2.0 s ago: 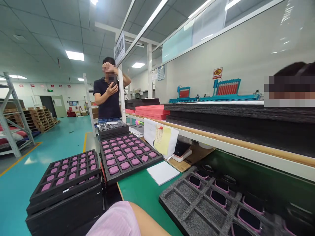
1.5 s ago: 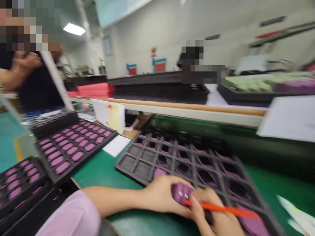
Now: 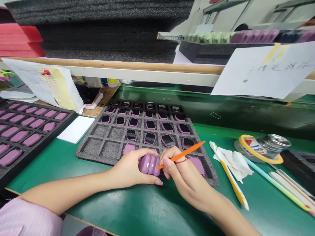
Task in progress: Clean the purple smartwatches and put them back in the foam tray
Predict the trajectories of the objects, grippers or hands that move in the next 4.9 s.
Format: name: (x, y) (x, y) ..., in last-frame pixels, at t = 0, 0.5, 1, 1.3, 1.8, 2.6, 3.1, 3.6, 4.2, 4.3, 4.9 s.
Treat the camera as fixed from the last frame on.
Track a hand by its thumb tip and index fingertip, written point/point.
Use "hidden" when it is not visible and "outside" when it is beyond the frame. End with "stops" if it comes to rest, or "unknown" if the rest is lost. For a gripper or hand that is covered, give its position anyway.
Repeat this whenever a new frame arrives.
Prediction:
orange plastic pry stick: (182, 155) (180, 155) (182, 156) (183, 159) (187, 164) (183, 162) (220, 162) (209, 155) stops
small folded white wipe: (220, 155) (220, 155) (220, 155) (220, 155) (220, 155) (220, 155) (220, 155) (230, 155) (294, 140) (300, 139) (183, 159)
left hand: (164, 187)/(158, 158) (164, 186)/(160, 160) (162, 186)/(158, 157) (161, 185)/(159, 157) (160, 183)/(159, 156) (160, 182)/(157, 156) (159, 179)/(157, 155) (158, 174)/(155, 153) (160, 174)/(155, 153) (159, 174)/(155, 153) (164, 186)/(159, 157)
right hand: (165, 158)/(162, 168) (161, 160)/(162, 172) (163, 161)/(162, 170) (163, 162)/(162, 169) (164, 164)/(161, 168) (161, 163)/(160, 168) (197, 156)/(194, 166) (238, 154)/(240, 169) (279, 138)/(287, 136) (281, 134)/(291, 133) (178, 157)/(178, 152)

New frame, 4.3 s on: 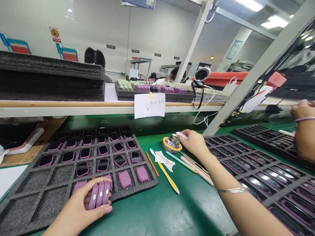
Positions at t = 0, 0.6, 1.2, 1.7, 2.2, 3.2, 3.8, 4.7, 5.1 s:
small folded white wipe: (182, 136) (129, 176) (115, 198) (114, 199) (117, 189) (117, 194) (116, 190) (112, 203) (106, 206)
left hand: (111, 203)/(109, 181) (115, 214)/(111, 184) (115, 215)/(113, 185) (116, 215)/(114, 186) (117, 216)/(113, 187) (116, 216)/(113, 187) (116, 214)/(111, 185) (116, 215)/(113, 188) (117, 216)/(113, 188)
right hand: (176, 135)/(179, 134) (125, 176)/(124, 172) (112, 195)/(106, 195) (114, 196)/(108, 198) (114, 193)/(111, 194) (115, 197)/(108, 197) (114, 192)/(109, 193) (111, 198)/(106, 200) (108, 196)/(103, 200)

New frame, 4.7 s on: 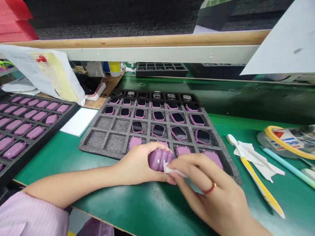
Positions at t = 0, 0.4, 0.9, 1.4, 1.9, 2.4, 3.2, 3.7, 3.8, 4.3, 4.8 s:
stack of purple smartwatches: (160, 161) (159, 161) (159, 161) (156, 156) (155, 156) (157, 159) (154, 159) (154, 158) (152, 156) (155, 160) (150, 162)
small folded white wipe: (174, 171) (164, 170) (168, 163) (157, 170) (163, 165) (164, 175) (164, 176) (285, 168) (252, 157) (245, 167) (245, 167)
crumpled white cloth: (260, 162) (260, 162) (260, 162) (260, 162) (260, 162) (260, 162) (260, 162) (260, 162) (264, 160) (286, 147) (151, 164)
left hand: (176, 184)/(171, 155) (175, 184)/(171, 155) (176, 183)/(170, 155) (172, 176)/(171, 154) (171, 173)/(169, 153) (172, 177)/(170, 154) (171, 179)/(169, 155) (169, 178)/(162, 147) (167, 176)/(161, 146) (170, 185)/(164, 151) (170, 180)/(167, 151)
right hand: (174, 166)/(169, 166) (171, 163)/(164, 163) (172, 164)/(164, 164) (164, 164)/(155, 162) (163, 160)/(157, 160) (163, 165)/(157, 165) (163, 164)/(155, 163) (244, 135)/(257, 140) (239, 140)/(245, 149) (275, 139)/(287, 150) (155, 159)/(151, 159)

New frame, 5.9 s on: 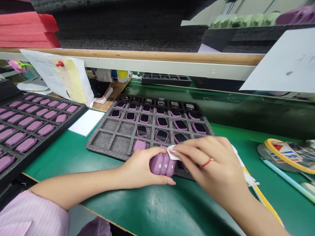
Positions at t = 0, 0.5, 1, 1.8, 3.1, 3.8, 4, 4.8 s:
crumpled white cloth: (173, 153) (172, 164) (189, 162) (201, 151) hidden (285, 179) stops
yellow and white toothbrush: (258, 192) (258, 192) hidden hidden hidden (201, 153) (206, 158) (229, 143)
right hand: (176, 155)/(171, 157) (173, 162)/(169, 165) (190, 157)/(188, 158) (202, 145)/(201, 142) unknown

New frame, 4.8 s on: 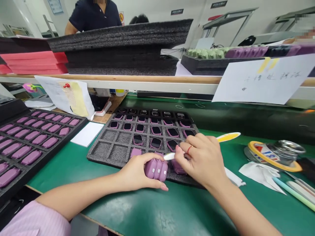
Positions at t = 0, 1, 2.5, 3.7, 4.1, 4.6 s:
stack of purple smartwatches: (156, 170) (154, 167) (158, 179) (148, 166) (149, 159) (152, 168)
small folded white wipe: (234, 178) (234, 178) (234, 178) (234, 178) (234, 178) (217, 151)
yellow and white toothbrush: (203, 145) (242, 167) (258, 177) stops
left hand: (169, 194)/(164, 161) (169, 189)/(163, 157) (173, 200)/(171, 169) (156, 168)/(159, 160) (163, 171)/(160, 153) (164, 183)/(165, 164)
right hand: (173, 150)/(180, 165) (222, 143)/(231, 152) (186, 154)/(170, 140) unknown

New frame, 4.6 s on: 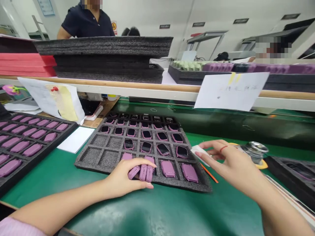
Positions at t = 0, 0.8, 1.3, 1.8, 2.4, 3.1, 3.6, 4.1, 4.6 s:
stack of purple smartwatches: (142, 172) (142, 175) (141, 173) (142, 175) (143, 175) (142, 178) stops
small folded white wipe: (199, 153) (155, 175) (155, 175) (156, 172) (175, 159) (150, 177) (149, 175) (149, 173) (146, 178)
left hand: (152, 187)/(154, 168) (153, 190)/(154, 169) (153, 191)/(154, 169) (153, 193)/(155, 171) (154, 194)/(155, 172) (155, 193)/(156, 174) stops
right hand: (194, 152)/(195, 153) (156, 172)/(151, 169) (156, 171)/(150, 169) (158, 172)/(152, 170) (169, 158)/(168, 156) (152, 176)/(147, 172) (153, 175)/(146, 172) (153, 174)/(147, 172) (153, 172)/(146, 172)

